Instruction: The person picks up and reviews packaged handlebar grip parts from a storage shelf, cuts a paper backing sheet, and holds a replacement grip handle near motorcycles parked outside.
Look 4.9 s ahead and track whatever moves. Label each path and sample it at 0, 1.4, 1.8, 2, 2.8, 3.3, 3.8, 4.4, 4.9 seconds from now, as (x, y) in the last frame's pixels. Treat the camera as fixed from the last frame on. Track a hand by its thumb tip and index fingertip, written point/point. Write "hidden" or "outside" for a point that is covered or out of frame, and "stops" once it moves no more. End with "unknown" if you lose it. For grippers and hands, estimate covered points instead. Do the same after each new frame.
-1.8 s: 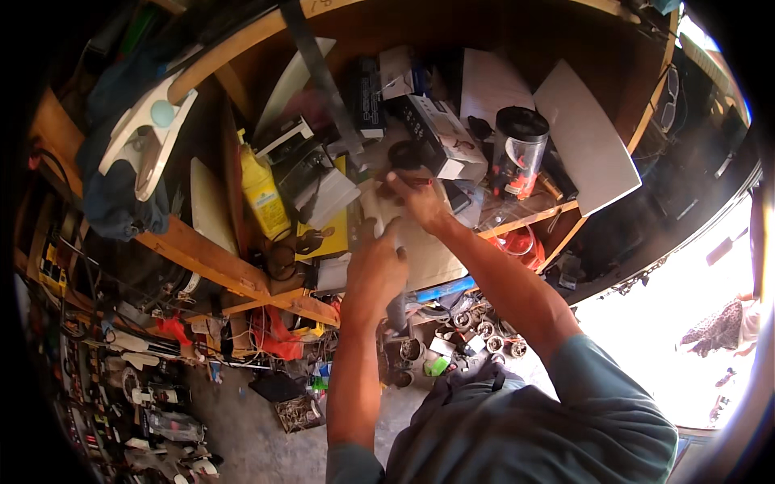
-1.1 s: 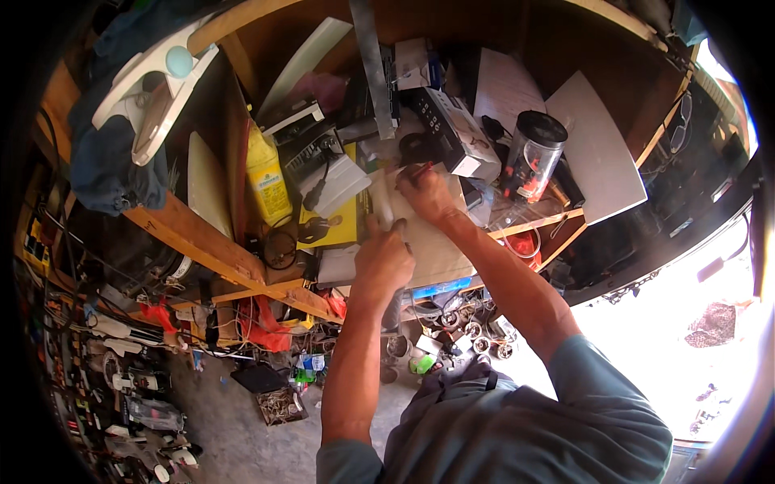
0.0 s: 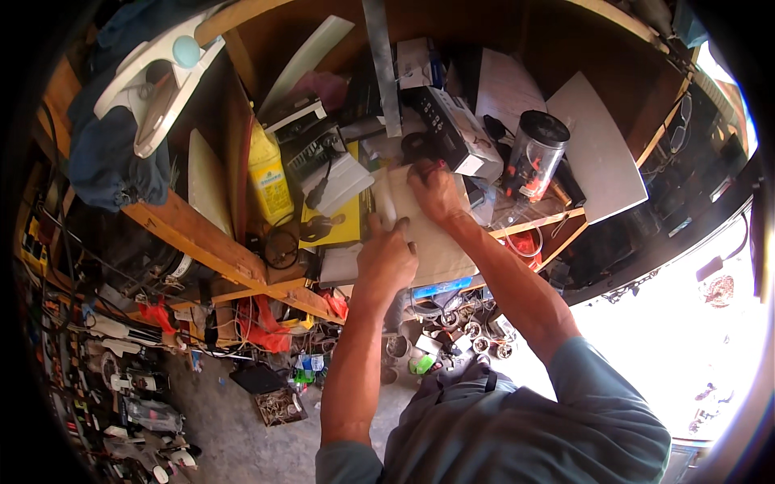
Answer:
red pen: (427, 172) (432, 170) (431, 170) (434, 170) (426, 190) (420, 204) (404, 179) stops
black throttle grip with cable: (394, 309) (394, 308) (393, 308) (393, 310) (391, 311) (371, 317) (412, 324) (471, 331) (579, 369)
left hand: (411, 246)/(402, 221) (410, 246)/(402, 221) (410, 246)/(402, 221) (410, 247)/(402, 221) (416, 250)/(401, 221) (419, 285)/(417, 246) (433, 255)/(416, 223) (464, 301)/(460, 281) (572, 346)/(571, 326)
right hand: (412, 173)/(414, 172) (417, 177)/(419, 175) (417, 175)/(421, 174) (419, 175)/(423, 174) (416, 185)/(415, 173) (433, 210)/(413, 183) (494, 151)/(485, 130) (485, 341)/(472, 314) (579, 386)/(571, 365)

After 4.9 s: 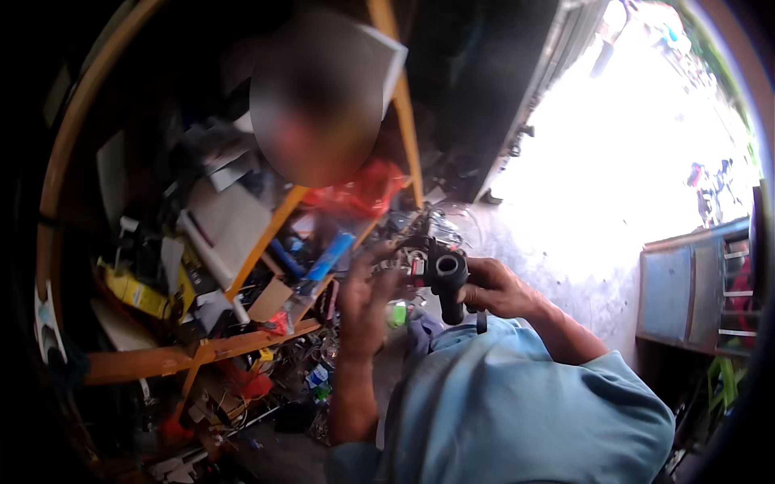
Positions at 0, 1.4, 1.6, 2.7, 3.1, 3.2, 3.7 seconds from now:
black throttle grip with cable: (448, 281) (673, 211) (675, 196) (670, 99) (658, 81) (656, 75) (637, 41)
left hand: (397, 273)/(392, 249) (646, 153)/(647, 159) (659, 151)/(659, 154) (669, 85)/(661, 88) (651, 66)/(648, 74) (649, 60)/(647, 68) (629, 26)/(628, 32)
right hand: (455, 301)/(440, 278) (668, 210)/(672, 212) (670, 194)/(674, 196) (680, 111)/(671, 112) (666, 88)/(664, 87) (666, 82)/(660, 84) (646, 47)/(641, 49)

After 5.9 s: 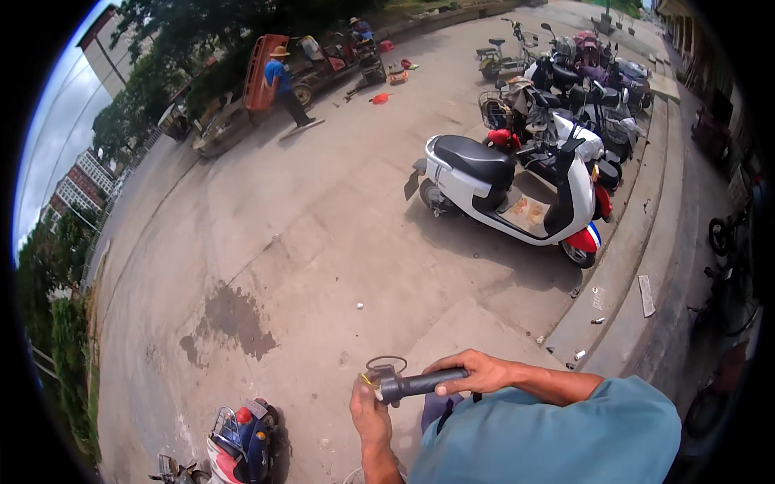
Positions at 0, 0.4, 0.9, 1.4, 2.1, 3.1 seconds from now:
black throttle grip with cable: (414, 385) (389, 229) (348, 154) (341, 121) (315, 96) (323, 73)
left hand: (367, 381)/(380, 376) (336, 307)/(340, 305) (310, 254)/(312, 254) (297, 172)/(299, 173) (299, 137)/(300, 139) (314, 70)/(315, 72)
right hand: (438, 391)/(425, 379) (409, 229)/(392, 243) (358, 151)/(348, 165) (349, 118)/(340, 126) (320, 92)/(317, 100) (323, 72)/(326, 74)

